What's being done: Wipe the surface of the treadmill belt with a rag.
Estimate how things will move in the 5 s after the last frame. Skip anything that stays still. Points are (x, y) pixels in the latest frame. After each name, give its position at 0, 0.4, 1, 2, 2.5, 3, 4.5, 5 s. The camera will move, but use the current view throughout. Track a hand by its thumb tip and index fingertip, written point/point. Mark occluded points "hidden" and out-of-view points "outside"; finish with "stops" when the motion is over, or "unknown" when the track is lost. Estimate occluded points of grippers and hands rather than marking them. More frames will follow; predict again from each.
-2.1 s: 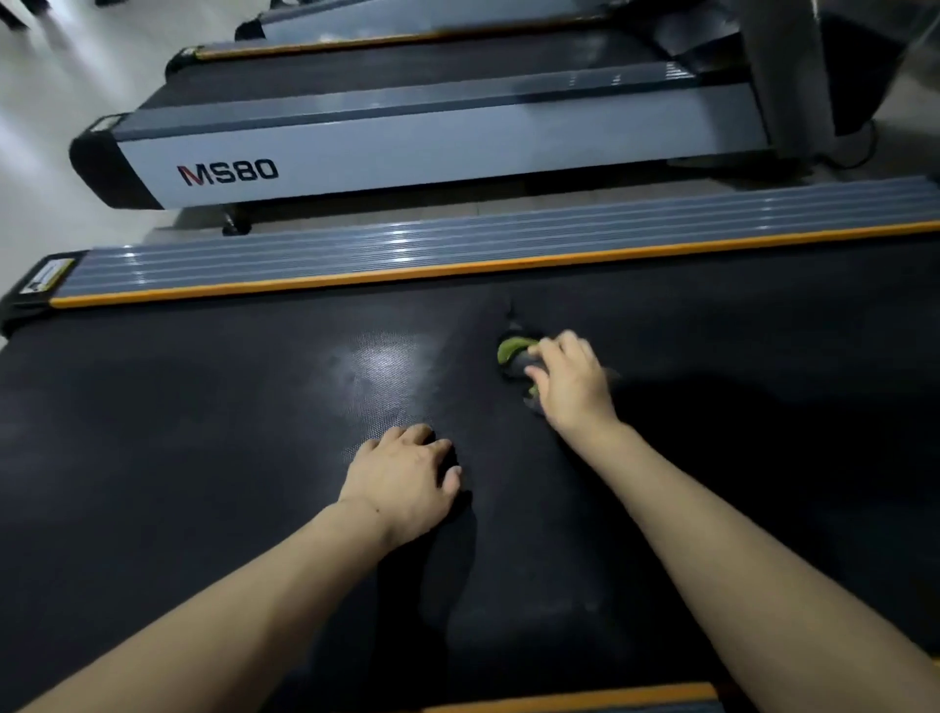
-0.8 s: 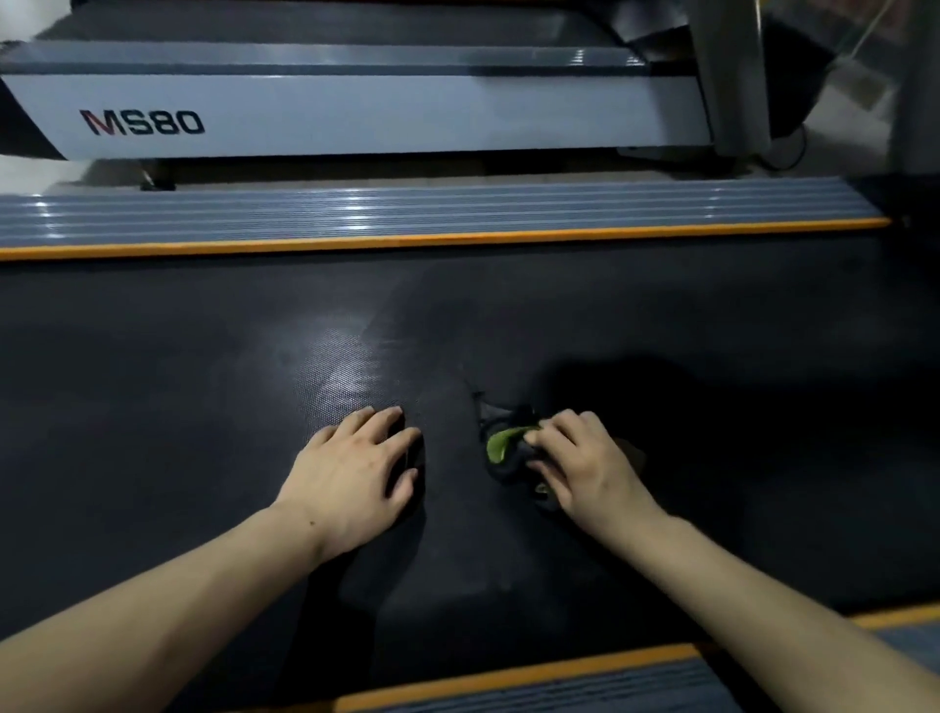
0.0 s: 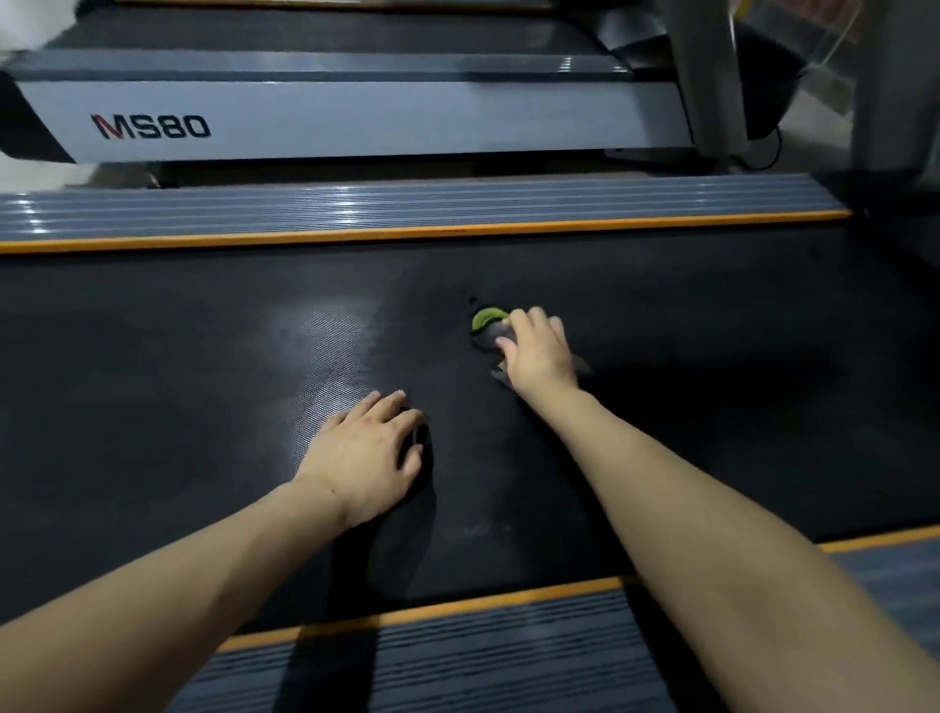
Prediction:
gray and green rag: (502, 341) (474, 436) (418, 426) (329, 472) (304, 448) (307, 434) (493, 487) (396, 444)
left hand: (419, 442)/(421, 410) (397, 447)/(398, 412) (335, 480)/(339, 439) (245, 475)/(255, 447) (221, 477)/(236, 447) (225, 506)/(238, 478) (280, 569)/(292, 527) (275, 565)/(281, 522)
right hand: (500, 338)/(512, 333) (479, 435)/(482, 420) (421, 425)/(427, 411) (335, 477)/(339, 460) (308, 450)/(316, 433) (310, 441)/(323, 426) (508, 501)/(516, 483) (408, 449)/(415, 433)

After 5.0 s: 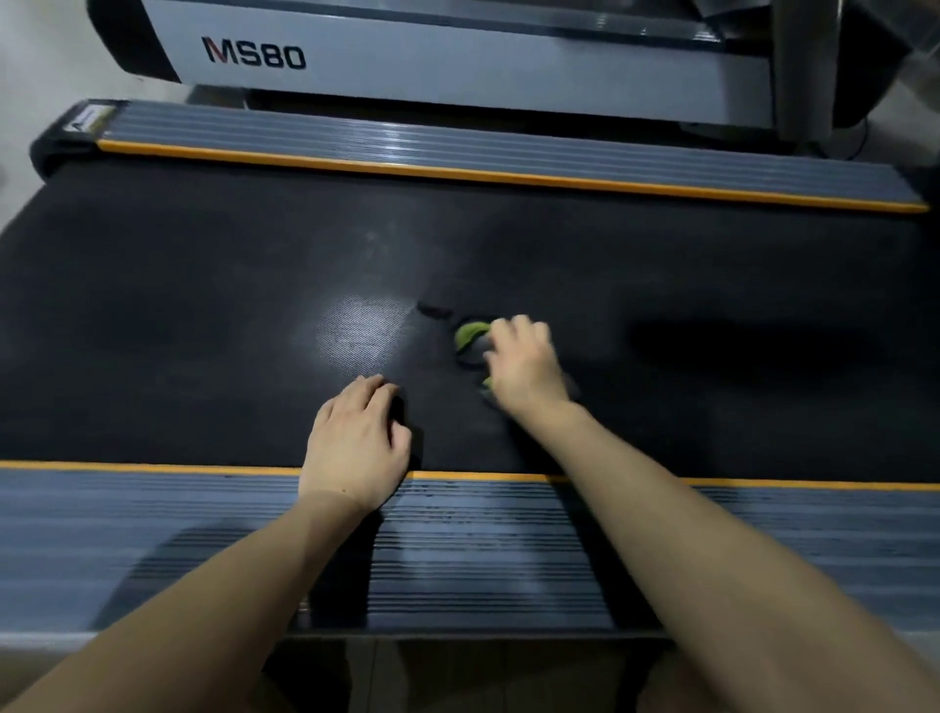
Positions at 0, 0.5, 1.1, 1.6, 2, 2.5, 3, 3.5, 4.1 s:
gray and green rag: (485, 353) (566, 401) (588, 408) (487, 408) (361, 408) (298, 408) (345, 394) (328, 403) (365, 306)
left hand: (393, 424)/(391, 398) (397, 430)/(399, 403) (392, 427)/(393, 397) (387, 418)/(386, 395) (325, 419)/(327, 391) (254, 417)/(261, 394) (240, 418)/(254, 386) (250, 415)/(262, 381) (247, 423)/(265, 387)
right hand: (495, 359)/(502, 346) (579, 413)/(582, 397) (595, 419)/(605, 399) (501, 415)/(509, 395) (371, 417)/(377, 398) (312, 415)/(322, 395) (350, 397)/(361, 382) (336, 405)/(340, 389) (366, 308)/(376, 298)

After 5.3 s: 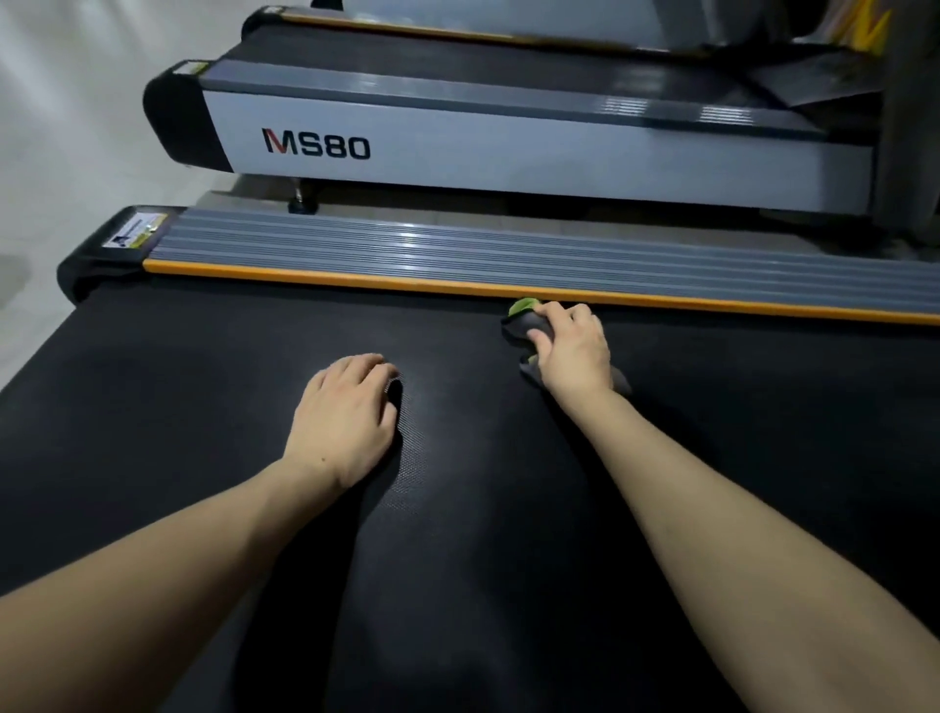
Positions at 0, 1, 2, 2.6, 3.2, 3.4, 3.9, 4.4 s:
gray and green rag: (535, 335) (387, 332) (509, 329) (452, 327) (462, 350) (417, 390) (376, 443) (359, 468)
left hand: (385, 399)/(390, 377) (326, 402)/(327, 393) (328, 408)/(334, 401) (320, 411)/(327, 400) (317, 416)/(327, 402) (316, 415)/(325, 402) (310, 404)/(315, 385) (294, 398)/(304, 380)
right hand: (533, 332)/(540, 311) (374, 327)/(371, 319) (503, 325)/(504, 315) (446, 328)/(446, 316) (462, 356)/(459, 338) (414, 396)/(409, 378) (374, 451)/(366, 436) (358, 473)/(354, 459)

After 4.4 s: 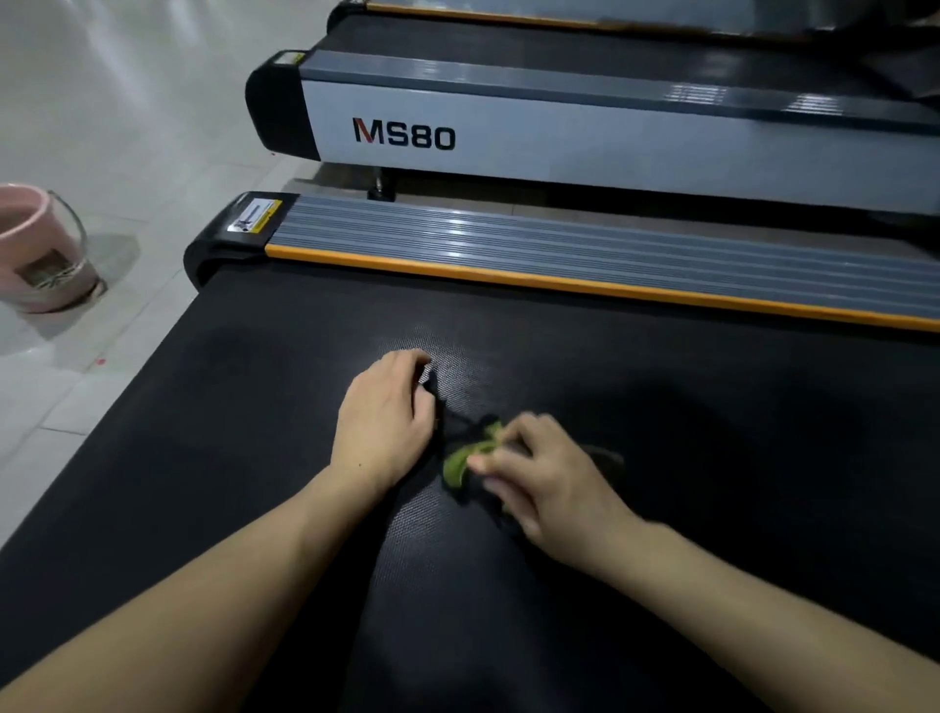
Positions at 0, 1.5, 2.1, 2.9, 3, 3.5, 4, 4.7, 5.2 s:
gray and green rag: (489, 466) (627, 361) (687, 403) (714, 448) (722, 378) (702, 474) (661, 548) (599, 428) (590, 441)
left hand: (418, 390)/(423, 372) (543, 415)/(543, 389) (599, 426)/(594, 402) (622, 488)/(611, 458) (621, 506)/(611, 468) (604, 623)/(587, 563) (553, 681)/(542, 612) (458, 657)/(462, 593) (466, 607)/(468, 555)
right hand: (489, 471)/(483, 457) (624, 358)/(623, 344) (686, 403)/(681, 387) (721, 445)/(714, 428) (721, 377)/(720, 367) (704, 470)/(697, 454) (661, 551)/(651, 525) (594, 419)/(596, 407) (586, 441)/(584, 426)

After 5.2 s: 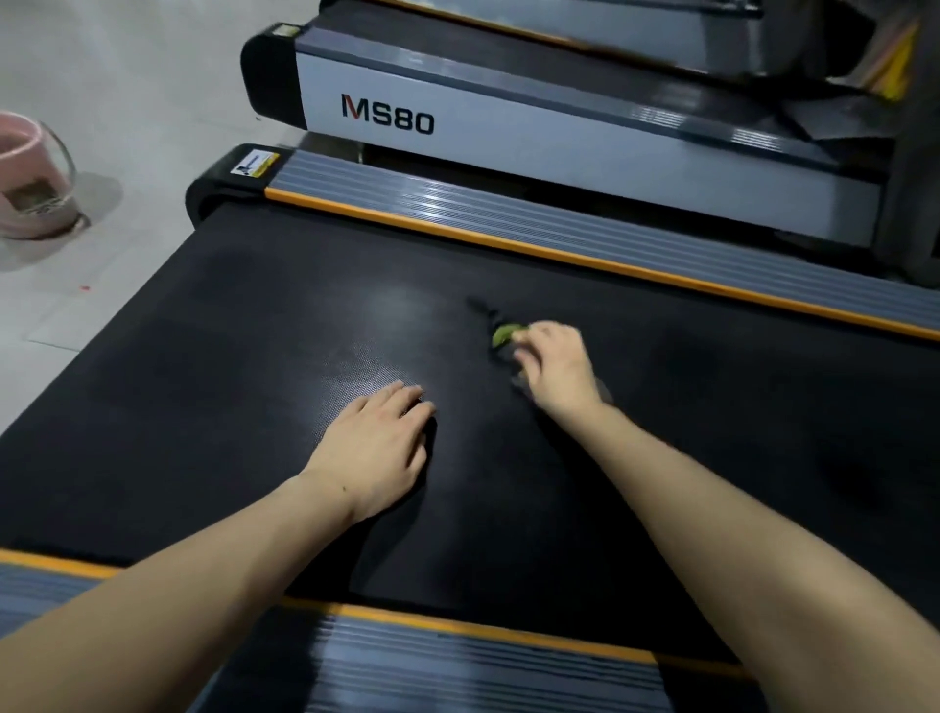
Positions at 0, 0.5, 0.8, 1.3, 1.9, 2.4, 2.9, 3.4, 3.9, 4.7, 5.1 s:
gray and green rag: (520, 353) (472, 404) (455, 381) (433, 341) (403, 345) (421, 316) (452, 379) (515, 428) (557, 477) (589, 406) (564, 551)
left hand: (419, 438)/(422, 419) (376, 432)/(383, 404) (356, 430)/(364, 403) (336, 423)/(342, 397) (316, 422)/(321, 393) (312, 431)/(317, 403) (312, 482)/(313, 458) (428, 513)/(427, 486) (447, 532)/(444, 510) (448, 532)/(446, 509) (436, 546)/(435, 513)
right hand: (516, 351)/(516, 343) (475, 404)/(472, 390) (454, 380)/(455, 367) (429, 340)/(430, 330) (399, 343)/(402, 336) (417, 311)/(422, 307) (450, 382)/(449, 371) (520, 428)/(516, 416) (562, 478)/(558, 463) (586, 404)/(589, 393) (565, 552)/(552, 534)

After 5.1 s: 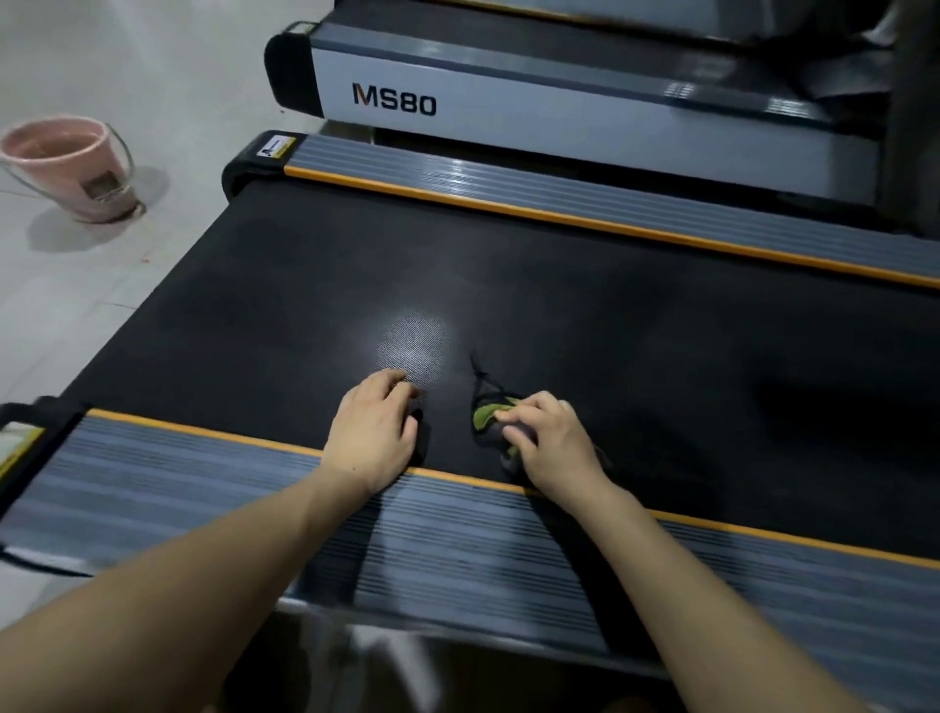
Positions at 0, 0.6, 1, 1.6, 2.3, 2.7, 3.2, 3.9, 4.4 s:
gray and green rag: (508, 429) (485, 410) (393, 409) (445, 427) (488, 447) (388, 429) (327, 403) (340, 324) (323, 325)
left hand: (405, 416)/(409, 401) (304, 406)/(309, 397) (300, 403)/(307, 390) (272, 416)/(281, 404) (280, 411)/(290, 398) (275, 412)/(285, 394) (269, 411)/(274, 394) (258, 379)/(266, 360) (254, 297)/(265, 283)
right hand: (508, 429)/(500, 418) (475, 405)/(495, 380) (393, 423)/(386, 399) (445, 435)/(434, 415) (499, 462)/(476, 448) (392, 445)/(374, 439) (319, 400)/(305, 392) (340, 306)/(329, 288) (323, 324)/(321, 302)

